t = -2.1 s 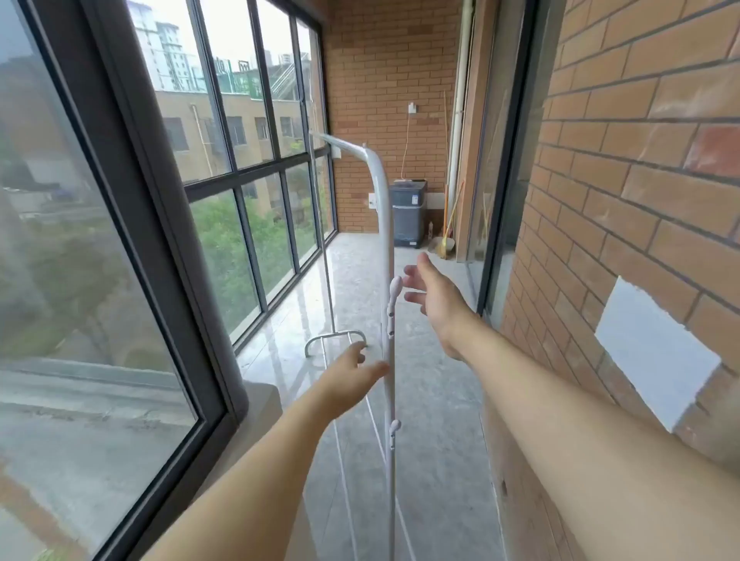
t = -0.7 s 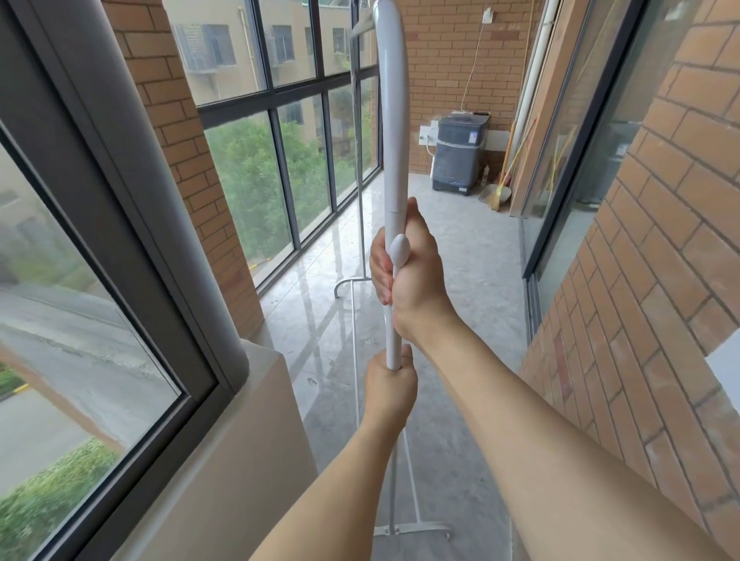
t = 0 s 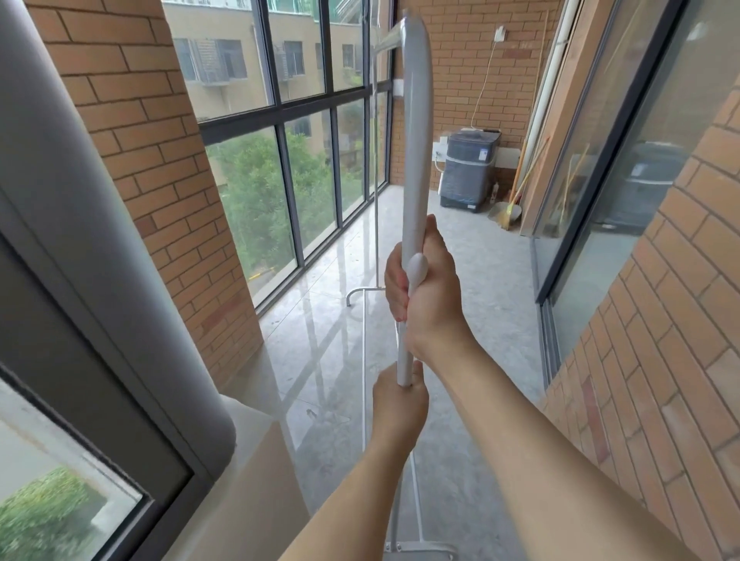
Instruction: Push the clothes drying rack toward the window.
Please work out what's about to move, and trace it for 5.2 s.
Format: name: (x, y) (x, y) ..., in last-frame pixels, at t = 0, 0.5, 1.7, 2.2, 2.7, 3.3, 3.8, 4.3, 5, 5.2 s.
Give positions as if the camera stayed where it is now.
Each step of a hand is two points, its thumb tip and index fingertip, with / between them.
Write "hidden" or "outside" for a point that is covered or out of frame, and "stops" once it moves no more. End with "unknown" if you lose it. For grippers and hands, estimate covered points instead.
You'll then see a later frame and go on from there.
white metal clothes drying rack: (405, 341) (401, 282) (389, 206) (373, 187) (375, 169) (378, 156) (371, 139) (366, 142) (366, 140) (369, 134)
left hand: (417, 371)/(408, 391) (407, 319)/(403, 328) (396, 236)/(391, 239) (380, 217)/(376, 219) (380, 199)/(377, 199) (382, 182)/(379, 182) (382, 160)/(378, 170) (370, 183)/(367, 186) (369, 180)/(365, 177) (371, 173)/(368, 171)
right hand: (419, 217)/(408, 274) (410, 171)/(398, 207) (397, 130)/(388, 153) (377, 117)/(371, 136) (376, 108)/(375, 116) (381, 99)/(378, 111) (376, 87)/(367, 103) (369, 83)/(362, 99) (370, 86)/(362, 102) (375, 81)/(367, 96)

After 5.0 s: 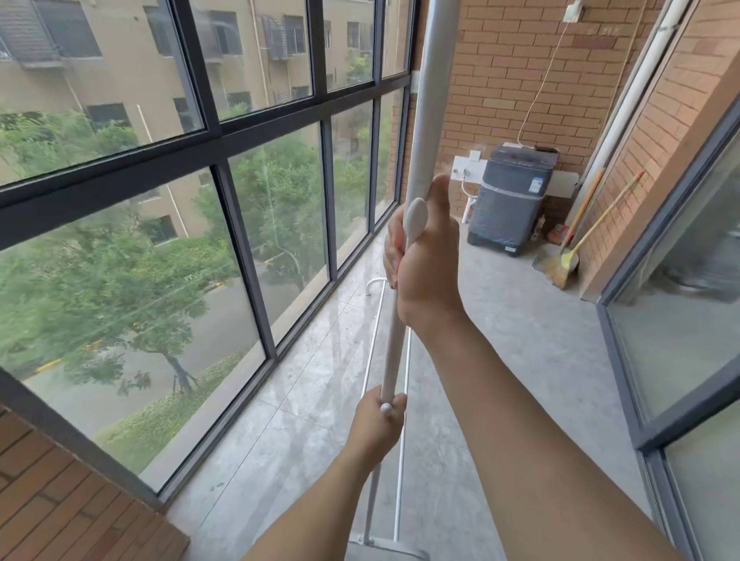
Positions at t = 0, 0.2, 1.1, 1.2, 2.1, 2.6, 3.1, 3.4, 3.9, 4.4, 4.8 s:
white metal clothes drying rack: (397, 327) (405, 289) (403, 213) (402, 208) (419, 173) (423, 161) (417, 149) (413, 144) (419, 135) (426, 129) (425, 121)
left hand: (398, 399)/(388, 411) (401, 364)/(395, 374) (403, 283)/(399, 285) (401, 277)/(396, 277) (415, 233)/(412, 233) (419, 218)/(417, 217) (414, 203)/(412, 199) (410, 197)/(408, 194) (416, 185)/(414, 182) (423, 176)/(422, 173) (421, 166)/(419, 163)
right hand: (436, 176)/(400, 240) (449, 143)/(416, 201) (424, 98)/(404, 134) (424, 97)/(402, 128) (440, 84)/(423, 108) (441, 80)/(427, 101) (432, 76)/(419, 96) (428, 73)/(417, 94) (434, 69)/(423, 88) (441, 67)/(431, 84) (438, 63)/(429, 80)

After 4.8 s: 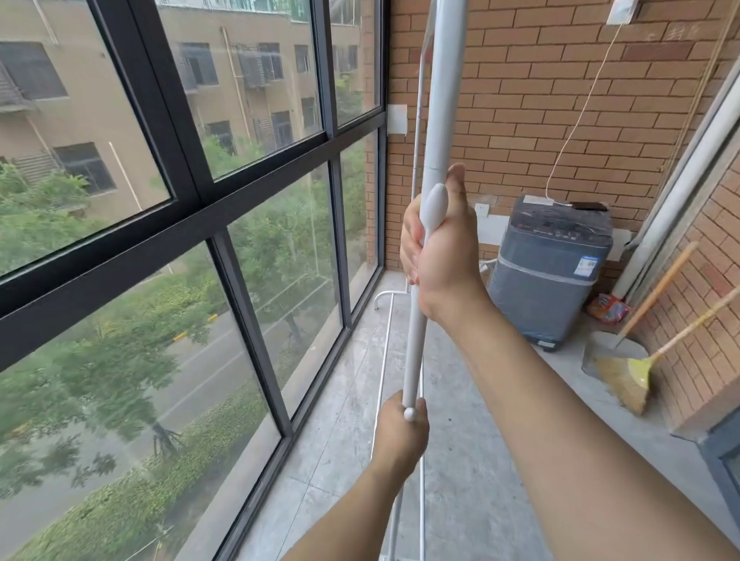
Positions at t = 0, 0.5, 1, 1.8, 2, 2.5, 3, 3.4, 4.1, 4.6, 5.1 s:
white metal clothes drying rack: (417, 326) (399, 283) (416, 246) (415, 215) (409, 211) (400, 211) (370, 218) (329, 215) (314, 222) (306, 223) (305, 221)
left hand: (415, 404)/(408, 418) (402, 357)/(394, 364) (415, 316)/(412, 321) (414, 280)/(411, 281) (409, 274)/(406, 276) (403, 273)/(399, 275) (379, 276)/(372, 280) (342, 273)/(332, 276) (329, 274)/(320, 277) (323, 275)/(313, 278) (313, 282)/(301, 276)
right hand: (453, 166)/(422, 227) (424, 147)/(402, 197) (437, 128)/(417, 165) (433, 116)/(417, 148) (426, 115)/(411, 146) (416, 118)/(399, 146) (380, 124)/(367, 153) (330, 123)/(329, 156) (308, 134)/(308, 173) (297, 137)/(296, 174) (300, 140)/(293, 175)

